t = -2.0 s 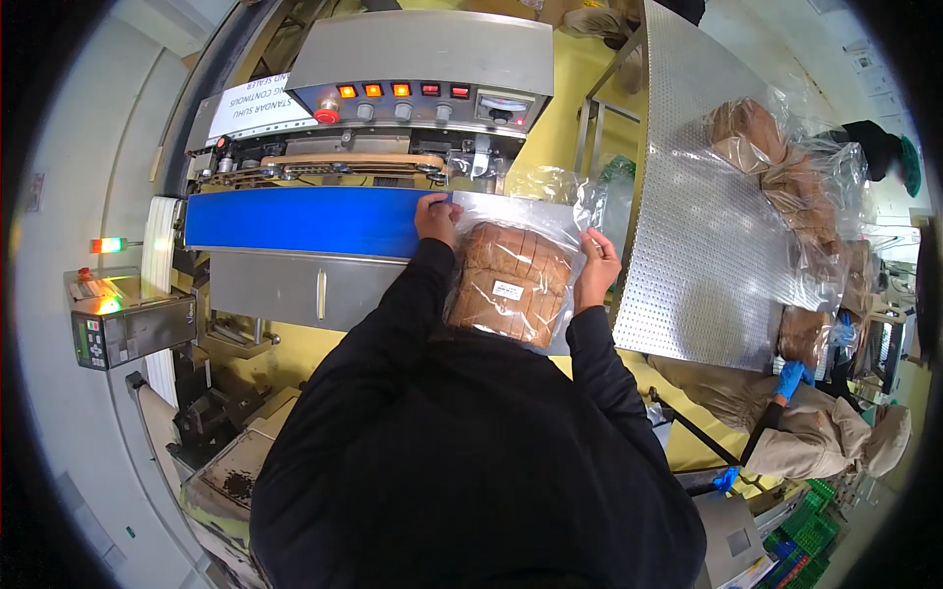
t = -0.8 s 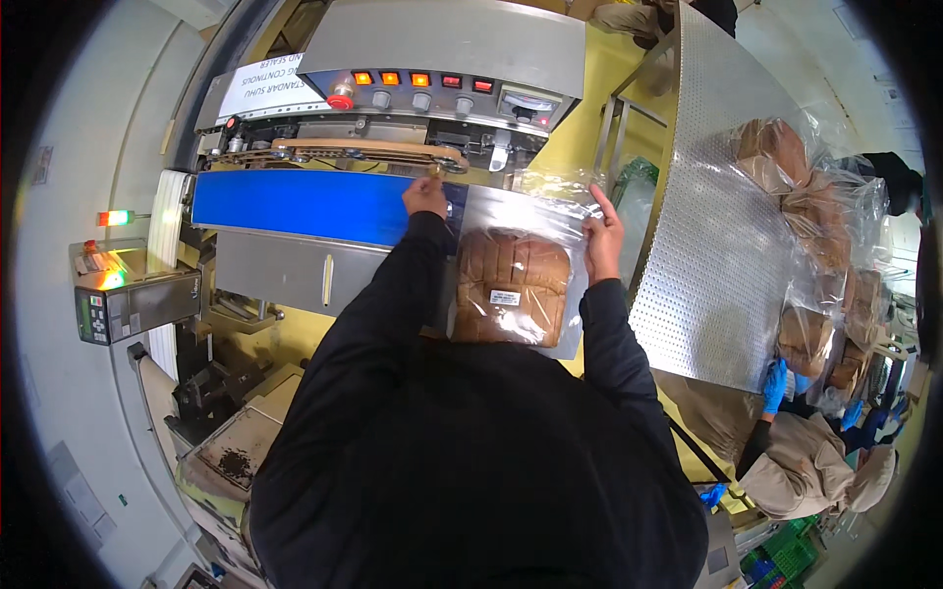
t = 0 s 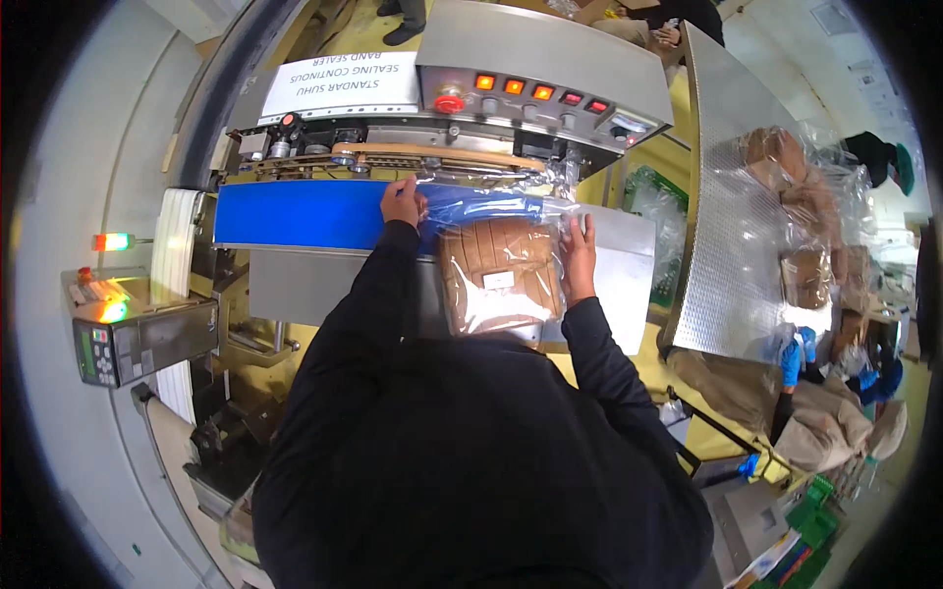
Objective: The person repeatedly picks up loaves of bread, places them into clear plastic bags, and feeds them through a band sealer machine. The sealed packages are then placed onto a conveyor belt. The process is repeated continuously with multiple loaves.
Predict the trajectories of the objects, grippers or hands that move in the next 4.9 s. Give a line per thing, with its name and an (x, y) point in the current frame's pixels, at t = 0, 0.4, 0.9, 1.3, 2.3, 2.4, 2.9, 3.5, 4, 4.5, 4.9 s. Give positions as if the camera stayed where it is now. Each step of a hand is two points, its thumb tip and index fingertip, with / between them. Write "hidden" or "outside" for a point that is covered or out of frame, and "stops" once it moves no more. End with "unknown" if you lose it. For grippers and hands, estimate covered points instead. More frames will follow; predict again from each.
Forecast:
bagged sliced brown bread loaf: (500, 274) (435, 278) (364, 277) (314, 270) (213, 323) (190, 340) (143, 438) (151, 319) (223, 144) stops
left hand: (414, 179)/(412, 184) (400, 207)/(407, 210) (343, 200)/(348, 211) (292, 200)/(302, 213) (232, 289)/(244, 286) (224, 315)/(237, 309) (158, 433)/(166, 426) (205, 361)/(199, 363) (450, 345)/(450, 342) (569, 309)/(562, 289) (648, 180)/(637, 163)
right hand: (577, 221)/(583, 213) (520, 247)/(510, 239) (470, 242)/(461, 246) (477, 248)/(470, 255) (410, 226)/(407, 236) (403, 225)/(400, 235) (375, 225)/(376, 236) (437, 238)/(434, 246) (709, 208)/(710, 207) (777, 105)/(794, 119) (788, 201)/(788, 200)

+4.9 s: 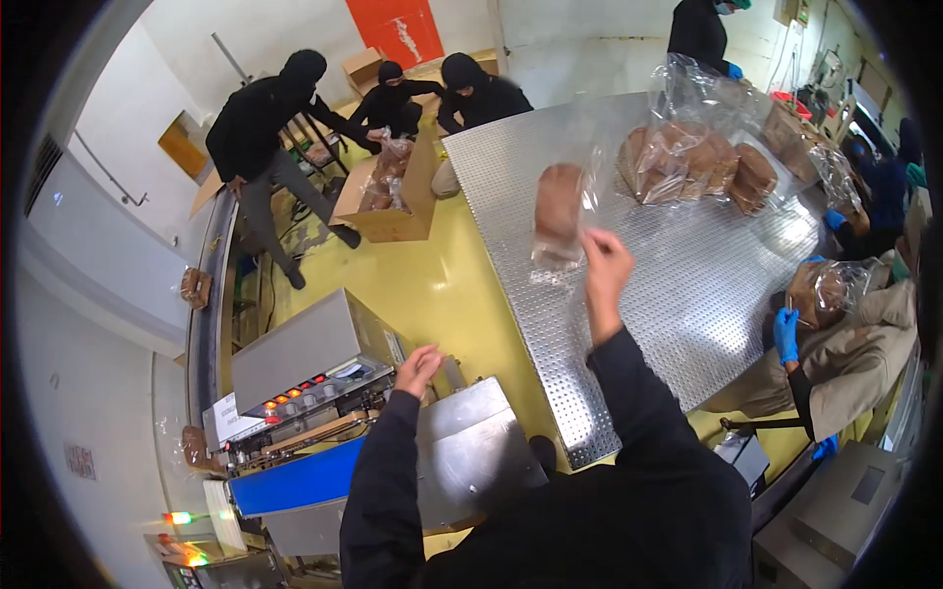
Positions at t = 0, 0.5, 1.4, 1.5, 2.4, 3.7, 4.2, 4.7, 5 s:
bagged sliced brown bread loaf: (558, 214) (511, 443) (447, 478) (451, 474) (463, 469) (505, 465) stops
left hand: (438, 362)/(435, 346) (459, 403)/(457, 401) (322, 506)/(312, 482) (334, 509)/(322, 477) (341, 494)/(335, 485) (425, 461)/(432, 463) (424, 461)/(427, 462) (417, 445)/(419, 441) (403, 427)/(406, 427)
right hand: (586, 238)/(588, 234) (595, 419)/(590, 417) (584, 462)/(584, 447) (556, 475)/(561, 453) (529, 464)/(526, 453) (524, 432)/(521, 418) (527, 433)/(518, 429) (514, 403)/(524, 393) (513, 390)/(517, 382)

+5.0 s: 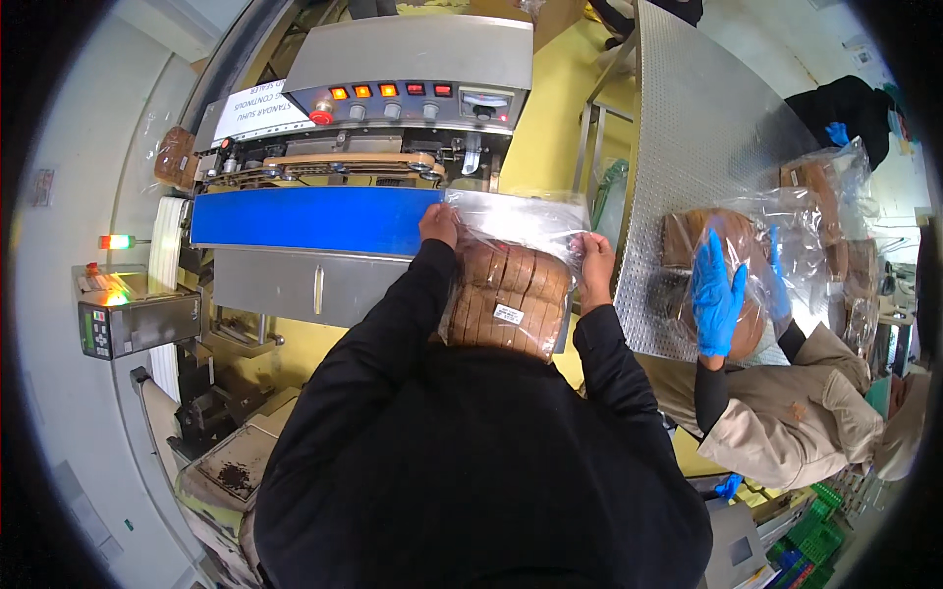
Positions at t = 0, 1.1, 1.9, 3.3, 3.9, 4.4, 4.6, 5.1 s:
bagged sliced brown bread loaf: (507, 299) (509, 295) (459, 274) (325, 256) (285, 246) (264, 243) (257, 258) (170, 405)
left hand: (447, 205)/(448, 207) (442, 187)/(440, 191) (375, 178)/(375, 186) (281, 205)/(289, 207) (235, 198)/(248, 204) (223, 219)/(229, 227) (211, 261)/(215, 265) (152, 401)/(156, 399)
right hand: (582, 235)/(587, 230) (595, 230)/(598, 203) (530, 208)/(523, 183) (365, 253)/(370, 253) (342, 269)/(344, 267) (316, 266)/(319, 264) (311, 268)/(313, 266) (294, 276)/(299, 275)

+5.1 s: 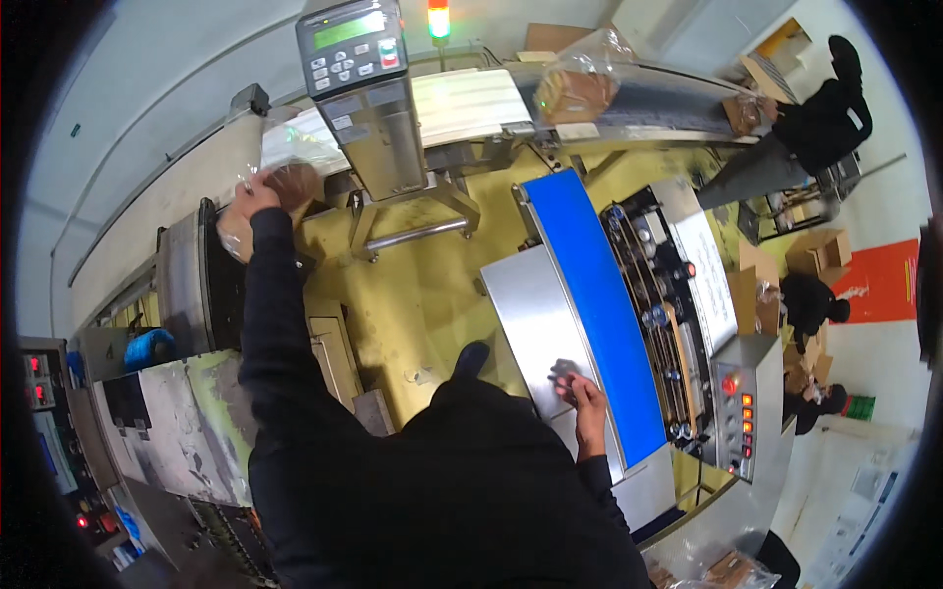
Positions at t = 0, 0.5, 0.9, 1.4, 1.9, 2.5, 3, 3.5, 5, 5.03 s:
bagged sliced brown bread loaf: (270, 206) (763, 483) (763, 483) (763, 483) (763, 483) (763, 483) (763, 483) (763, 483) hidden hidden
bagged sliced brown bread loaf: outside outside outside outside outside (656, 533) (660, 530) (645, 509) (587, 500) (587, 499)
left hand: (258, 171)/(262, 176) (264, 159)/(264, 162) (466, 339)/(462, 338) (571, 507)/(573, 503) (698, 585)/(695, 582) (716, 511)/(711, 508) (708, 514)/(702, 515) (660, 497)/(674, 488) (628, 458)/(616, 464) (627, 457)/(616, 462)
right hand: (578, 382)/(572, 375) (588, 392)/(583, 387) (624, 435)/(618, 434) outside outside (679, 582)/(678, 579) outside (646, 567)/(655, 565) (626, 524)/(621, 520) (625, 523)/(622, 520)

